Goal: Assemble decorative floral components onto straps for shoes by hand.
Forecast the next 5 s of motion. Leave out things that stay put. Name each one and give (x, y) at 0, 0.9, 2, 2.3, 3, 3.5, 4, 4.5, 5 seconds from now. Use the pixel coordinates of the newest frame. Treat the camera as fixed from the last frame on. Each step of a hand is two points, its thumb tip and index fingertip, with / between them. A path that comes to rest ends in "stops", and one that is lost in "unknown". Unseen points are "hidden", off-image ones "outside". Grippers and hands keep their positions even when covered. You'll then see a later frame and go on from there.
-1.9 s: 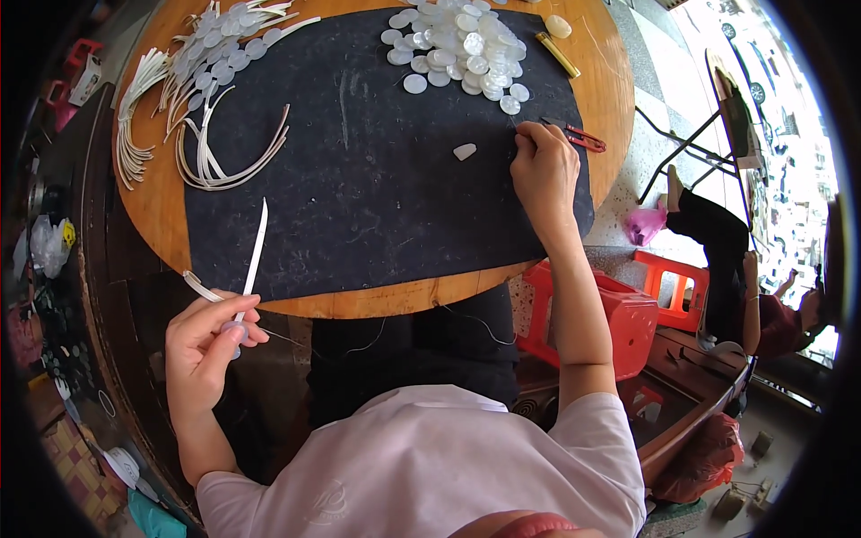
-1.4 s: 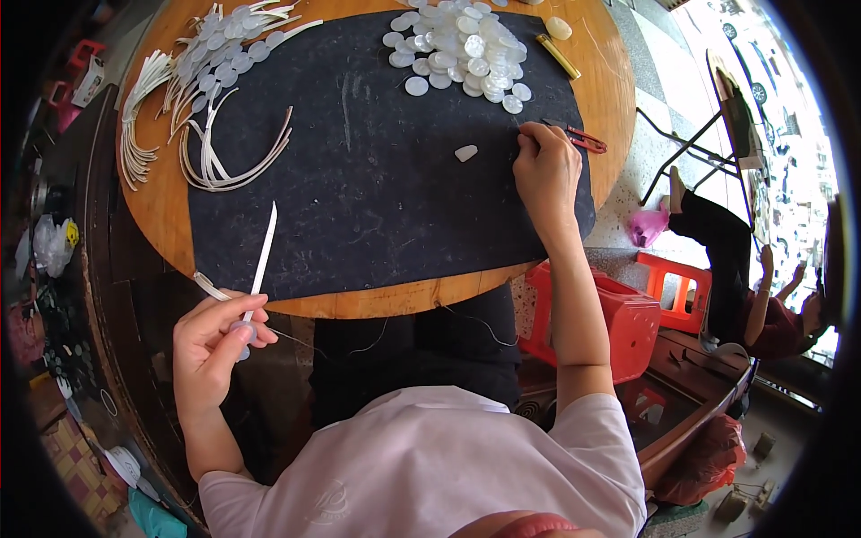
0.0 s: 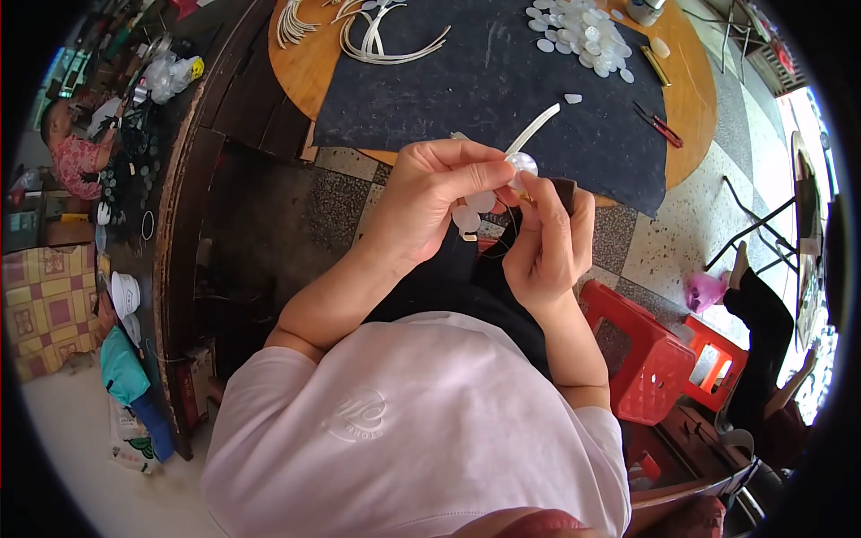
white shoe strap with petal discs: (500, 161) (504, 161) (553, 154) (271, 92) (423, 133) (493, 168) (499, 151) (494, 186) (496, 185)
translucent white petal disc: (521, 169) (515, 217) (570, 194) (278, 118) (427, 159) (493, 217) (502, 205) (529, 199) (527, 183)
sewing needle with thread: (522, 192) (525, 189) (633, 152) (740, 298) (705, 269) (565, 179) (527, 203) (601, 172) (599, 144)
left hand: (498, 170)/(512, 160) (520, 183)/(516, 184) (558, 199)/(551, 190) (282, 110)/(270, 112) (427, 160)/(412, 161) (492, 221)/(481, 213) (495, 203)/(485, 195) (506, 194)/(521, 193) (522, 173)/(532, 183)
right hand: (539, 196)/(538, 171) (524, 200)/(525, 192) (652, 172)/(646, 165) (735, 310)/(740, 298) (695, 282)/(696, 276) (559, 204)/(564, 210) (545, 204)/(545, 211) (595, 188)/(590, 194) (596, 158)/(590, 164)

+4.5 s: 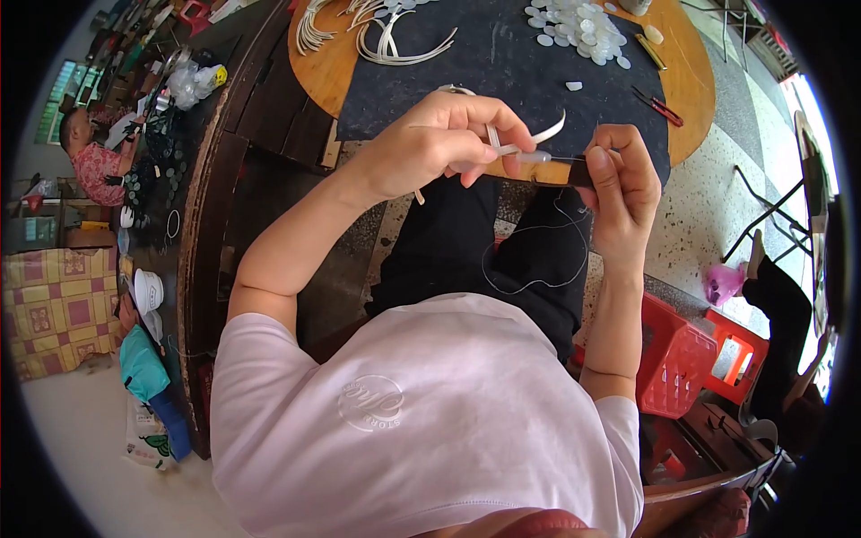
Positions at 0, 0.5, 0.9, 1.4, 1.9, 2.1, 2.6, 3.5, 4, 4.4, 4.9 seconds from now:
white shoe strap with petal discs: (500, 148) (502, 148) (496, 142) (477, 153) (476, 162) (475, 164) (471, 169) (446, 144) (465, 147) (468, 153) (471, 164)
translucent white petal disc: (533, 157) (530, 144) (503, 145) (482, 162) (488, 172) (487, 174) (482, 181) (447, 156) (465, 163) (467, 169) (473, 177)
sewing needle with thread: (596, 132) (590, 105) (580, 102) (567, 98) (518, 65) (501, 59) (479, 57) (617, 123) (492, 177) (488, 174) (493, 181)
left hand: (511, 153)/(525, 154) (523, 132)/(535, 148) (504, 140)/(519, 143) (485, 153)/(485, 150) (486, 169)/(505, 157) (479, 171)/(507, 160) (472, 170)/(503, 166) (444, 151)/(462, 119) (456, 162)/(477, 123) (456, 169)/(485, 137) (463, 177)/(496, 149)
right hand: (593, 147)/(589, 153) (588, 118)/(584, 124) (579, 116)/(575, 123) (566, 110)/(563, 114) (529, 79)/(530, 78) (516, 73)/(516, 75) (494, 72)/(494, 72) (618, 134)/(621, 130) (512, 198)/(505, 191) (508, 196)/(498, 178) (512, 208)/(501, 177)

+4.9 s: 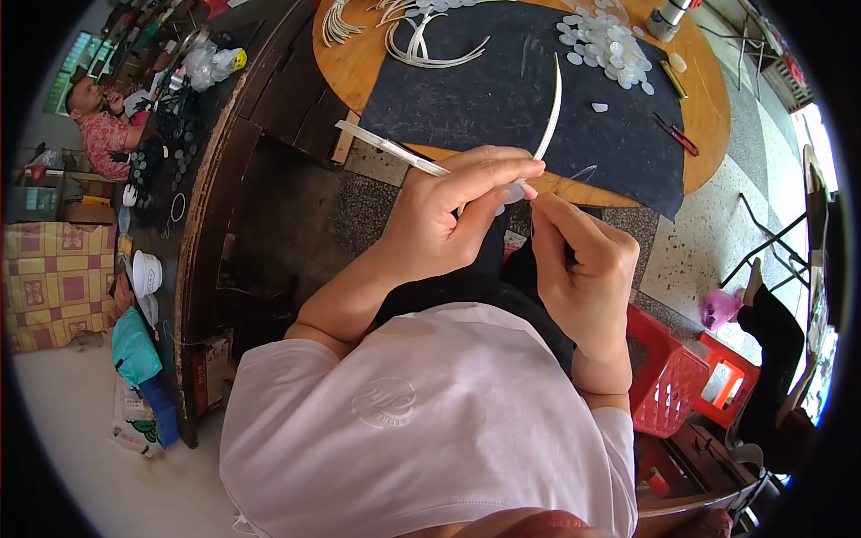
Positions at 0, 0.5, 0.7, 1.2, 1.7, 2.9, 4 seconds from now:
white shoe strap with petal discs: (511, 179) (532, 190) (529, 205) (555, 240) (572, 241) (542, 237) (275, 99)
sewing needle with thread: (530, 198) (549, 191) (554, 194) (578, 231) hidden (581, 193) hidden
left hand: (500, 191)/(538, 168) (499, 203)/(552, 176) (518, 211)/(557, 193) (552, 254)/(575, 233) (561, 262)/(587, 239) (557, 251)/(589, 265) (261, 81)/(269, 65)
right hand: (545, 226)/(539, 195) (542, 217)/(543, 209) (542, 212)/(542, 210) (559, 231)/(551, 238) (582, 228)/(576, 233) (596, 200)/(581, 205) (743, 347)/(748, 336)

